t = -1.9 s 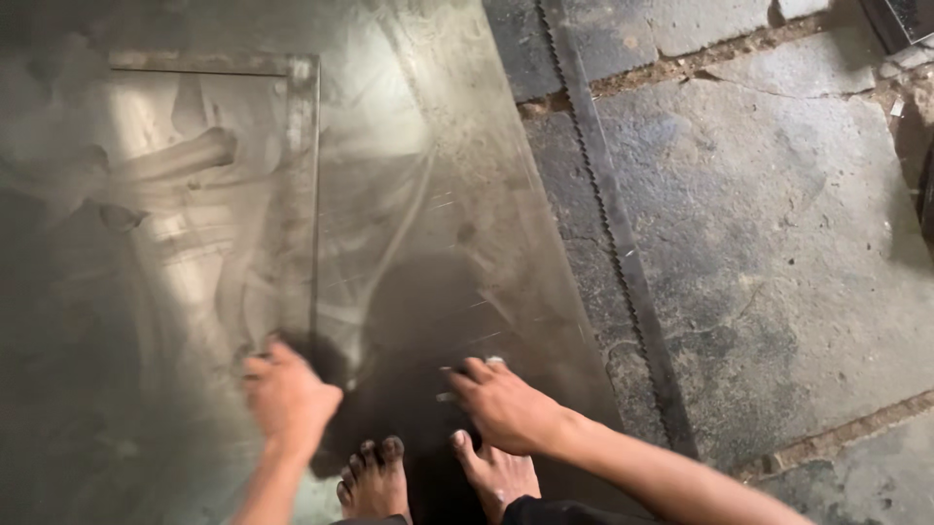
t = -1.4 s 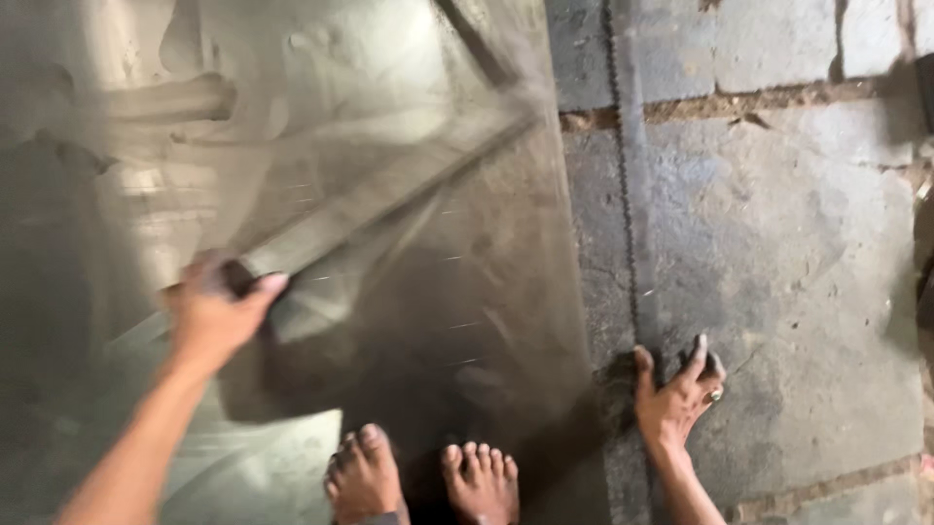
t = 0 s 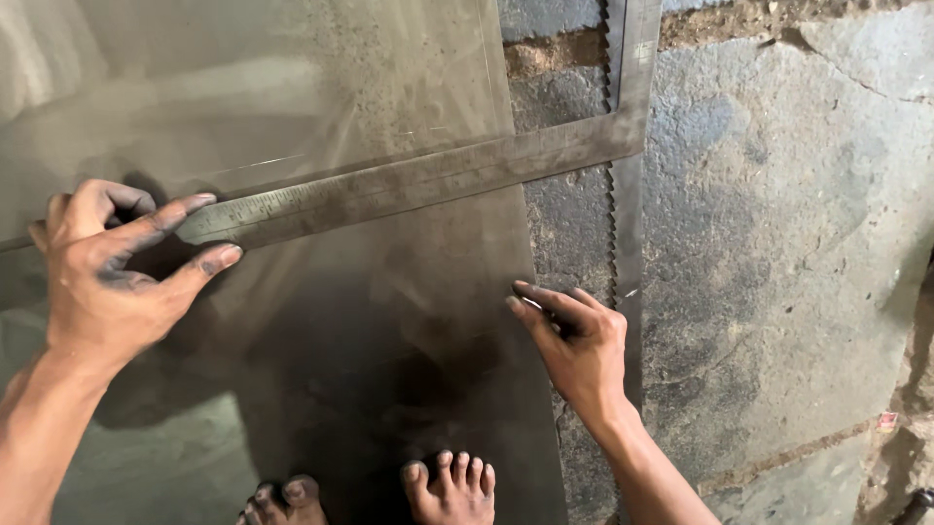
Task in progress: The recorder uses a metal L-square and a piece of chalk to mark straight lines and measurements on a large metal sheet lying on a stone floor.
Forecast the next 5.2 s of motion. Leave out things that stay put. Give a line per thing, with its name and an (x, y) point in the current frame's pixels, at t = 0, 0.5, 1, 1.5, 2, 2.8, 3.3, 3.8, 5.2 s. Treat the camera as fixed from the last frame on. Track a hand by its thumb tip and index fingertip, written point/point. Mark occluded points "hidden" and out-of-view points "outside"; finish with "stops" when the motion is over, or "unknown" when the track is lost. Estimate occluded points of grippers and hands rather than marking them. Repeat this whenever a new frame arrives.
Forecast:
metal L-square: (401, 185) (410, 193) (410, 200) (400, 191) (415, 184) (407, 171) (390, 239) (388, 254) (401, 265)
small chalk marker: (522, 299) (501, 210) (504, 213) (468, 208) (444, 245) (424, 366) (412, 442) (427, 414) (477, 287)
left hand: (236, 263)/(200, 214) (233, 266)/(202, 217) (235, 274)/(207, 218) (242, 262)/(215, 208) (255, 262)/(230, 203) (255, 235)/(226, 182) (257, 307)/(232, 258) (252, 322)/(230, 272) (260, 329)/(236, 283)
right hand: (520, 306)/(524, 282) (507, 225)/(511, 206) (514, 227)/(526, 217) (478, 225)/(477, 206) (454, 265)/(450, 242) (433, 428)/(450, 388) (421, 449)/(426, 424) (436, 423)/(439, 401) (488, 299)/(486, 283)

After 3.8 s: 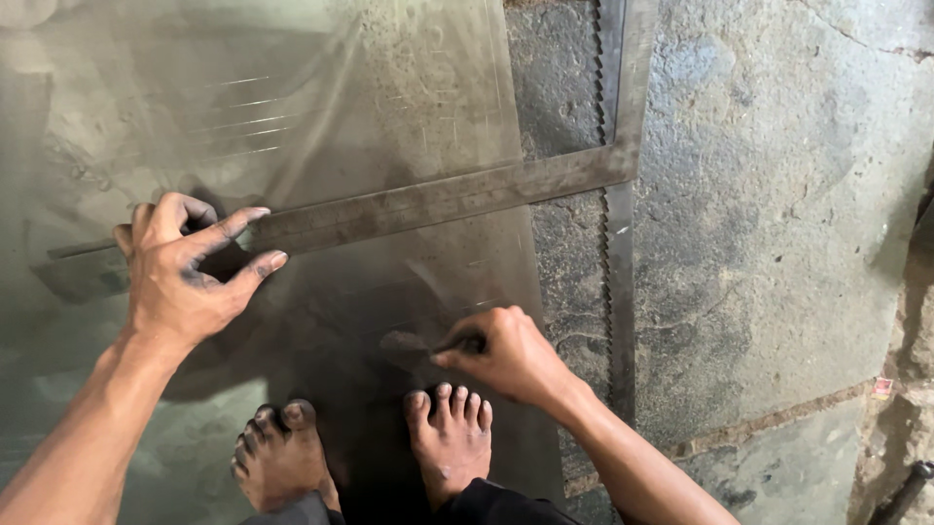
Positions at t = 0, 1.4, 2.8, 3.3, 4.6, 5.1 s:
metal L-square: (401, 209) (412, 217) (364, 239) (355, 249) (196, 423) (189, 438)
small chalk marker: (435, 351) (481, 234) (414, 293) (400, 270) hidden hidden
left hand: (279, 264)/(261, 216) (286, 269)/(268, 224) (222, 300)/(196, 253) (229, 307)/(207, 260) (181, 444)/(128, 411) (168, 462)/(107, 428)
right hand: (443, 357)/(446, 342) (491, 245)/(489, 229) (431, 306)/(423, 284) (410, 285)/(405, 267) (408, 394)/(411, 344) (397, 412)/(398, 364)

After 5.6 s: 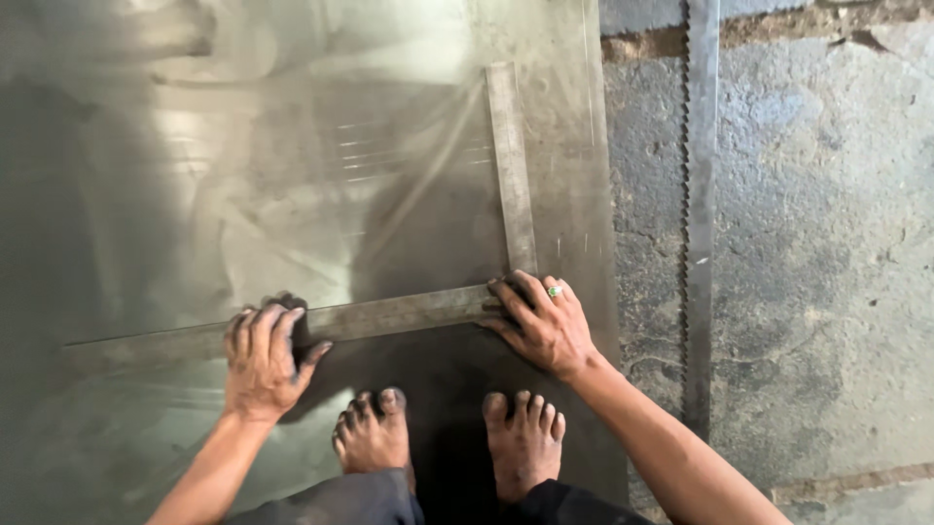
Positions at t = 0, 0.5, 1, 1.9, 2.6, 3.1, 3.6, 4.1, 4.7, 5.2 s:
metal L-square: (343, 322) (330, 317) (343, 319) (331, 343) (350, 328) (352, 324) (361, 318) (356, 333) (373, 317) (365, 330)
small chalk marker: hidden (554, 224) (541, 185) hidden hidden hidden hidden hidden hidden hidden
left hand: (324, 347)/(293, 312) (495, 260)/(490, 159) (509, 271)/(492, 175) (485, 298)/(461, 234) (314, 353)/(279, 320) (314, 350)/(283, 316) (375, 342)/(340, 272) (538, 292)/(528, 178) (349, 354)/(318, 302) (320, 357)/(284, 327)
right hand: (489, 323)/(496, 280) (554, 228)/(551, 224) (543, 207)/(552, 184) (529, 284)/(522, 255) (499, 326)/(502, 285) (501, 324)/(505, 282) (541, 289)/(543, 246) (556, 179)/(554, 126) (539, 285)/(539, 263) (513, 329)/(522, 289)

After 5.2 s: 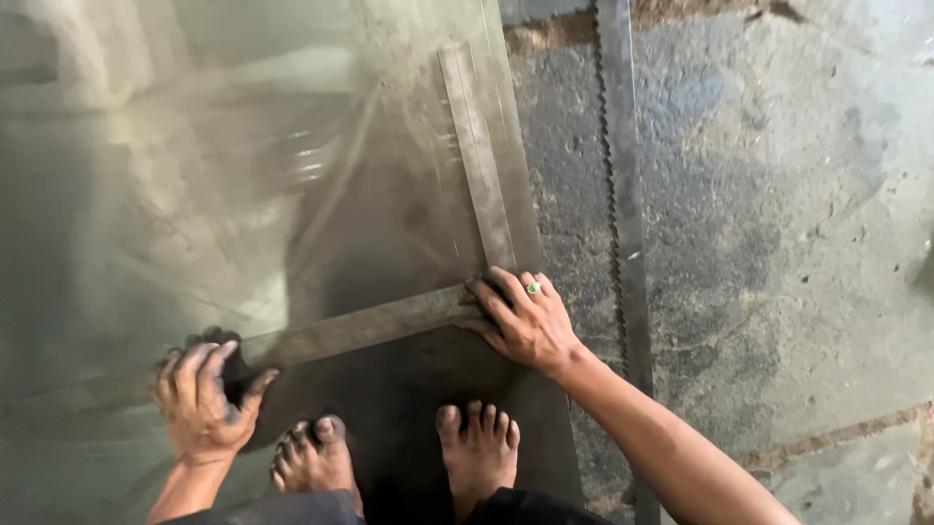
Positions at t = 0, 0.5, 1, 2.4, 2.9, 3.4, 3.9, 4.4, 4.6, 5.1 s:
metal L-square: (314, 341) (309, 343) (318, 320) (302, 330) (448, 267) (482, 272) (481, 281) (478, 259) (478, 258) (445, 287)
left hand: (273, 372)/(229, 346) (271, 376)/(225, 345) (281, 354)/(235, 320) (247, 377)/(206, 323) (332, 322)/(288, 286) (349, 332)/(313, 298) (345, 337)/(306, 303) (350, 315)/(313, 276) (359, 314)/(317, 268) (406, 304)/(284, 209)
right hand: (470, 323)/(473, 282) (466, 327)/(473, 284) (473, 306)/(479, 262) (491, 310)/(472, 267) (594, 260)/(584, 210) (566, 276)/(566, 236) (571, 285)/(574, 244) (565, 260)/(564, 214) (559, 258)/(557, 204) (467, 267)/(444, 262)

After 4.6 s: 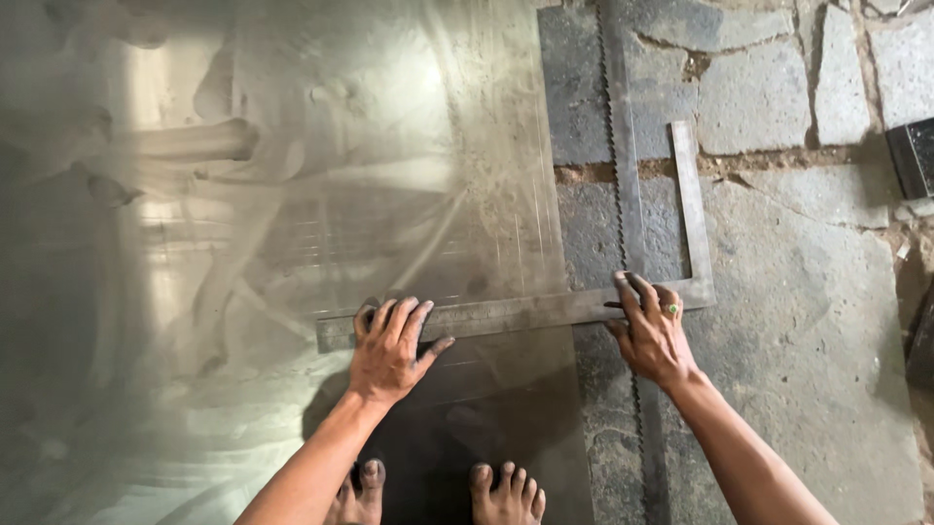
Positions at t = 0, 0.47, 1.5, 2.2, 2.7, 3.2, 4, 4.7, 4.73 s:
metal L-square: (552, 309) (532, 325) (564, 325) (444, 241) (355, 180) (380, 177) (584, 188) (581, 203) (583, 207)
left hand: (451, 344)/(426, 302) (492, 339)/(421, 251) (454, 370)/(457, 300) unknown
right hand: (610, 319)/(614, 275) (544, 315)/(524, 310) (641, 350)/(611, 306) (395, 180)/(403, 132) (533, 255)/(548, 220) (532, 271)/(544, 237) (614, 241)/(649, 194) (628, 211)/(648, 184) (632, 215)/(653, 188)

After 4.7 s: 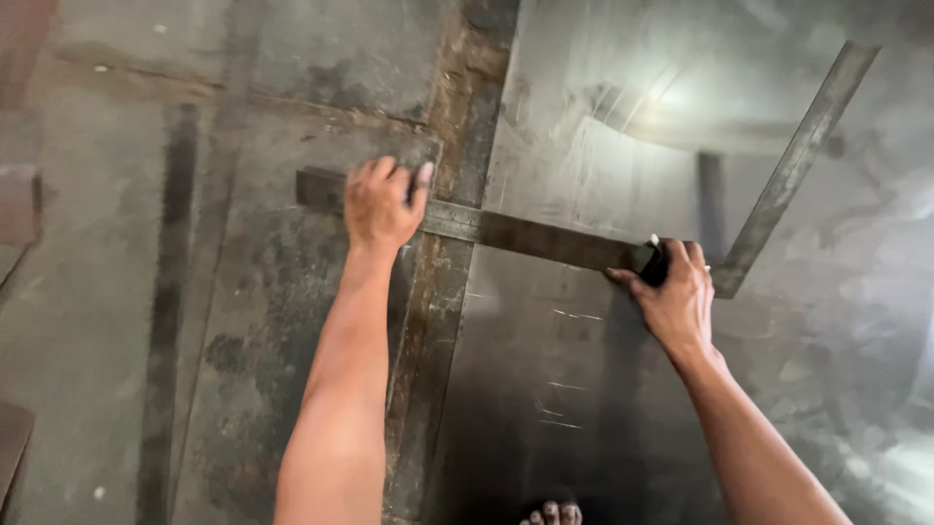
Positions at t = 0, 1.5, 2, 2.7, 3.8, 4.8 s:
metal L-square: (547, 242) (583, 283) (580, 301) (568, 306) stops
small chalk marker: (654, 241) (654, 344) (561, 333) (558, 330) (581, 338) (645, 318)
left hand: (425, 175)/(403, 190) (446, 210)/(429, 242) (438, 226)/(423, 256) (435, 232)/(422, 261) (430, 227)/(415, 255) (425, 236)/(412, 259)
right hand: (613, 275)/(656, 245) (659, 353)/(656, 320) (566, 347)/(572, 331) (553, 356)/(559, 344) (575, 356)/(582, 348) (572, 421)/(587, 399)

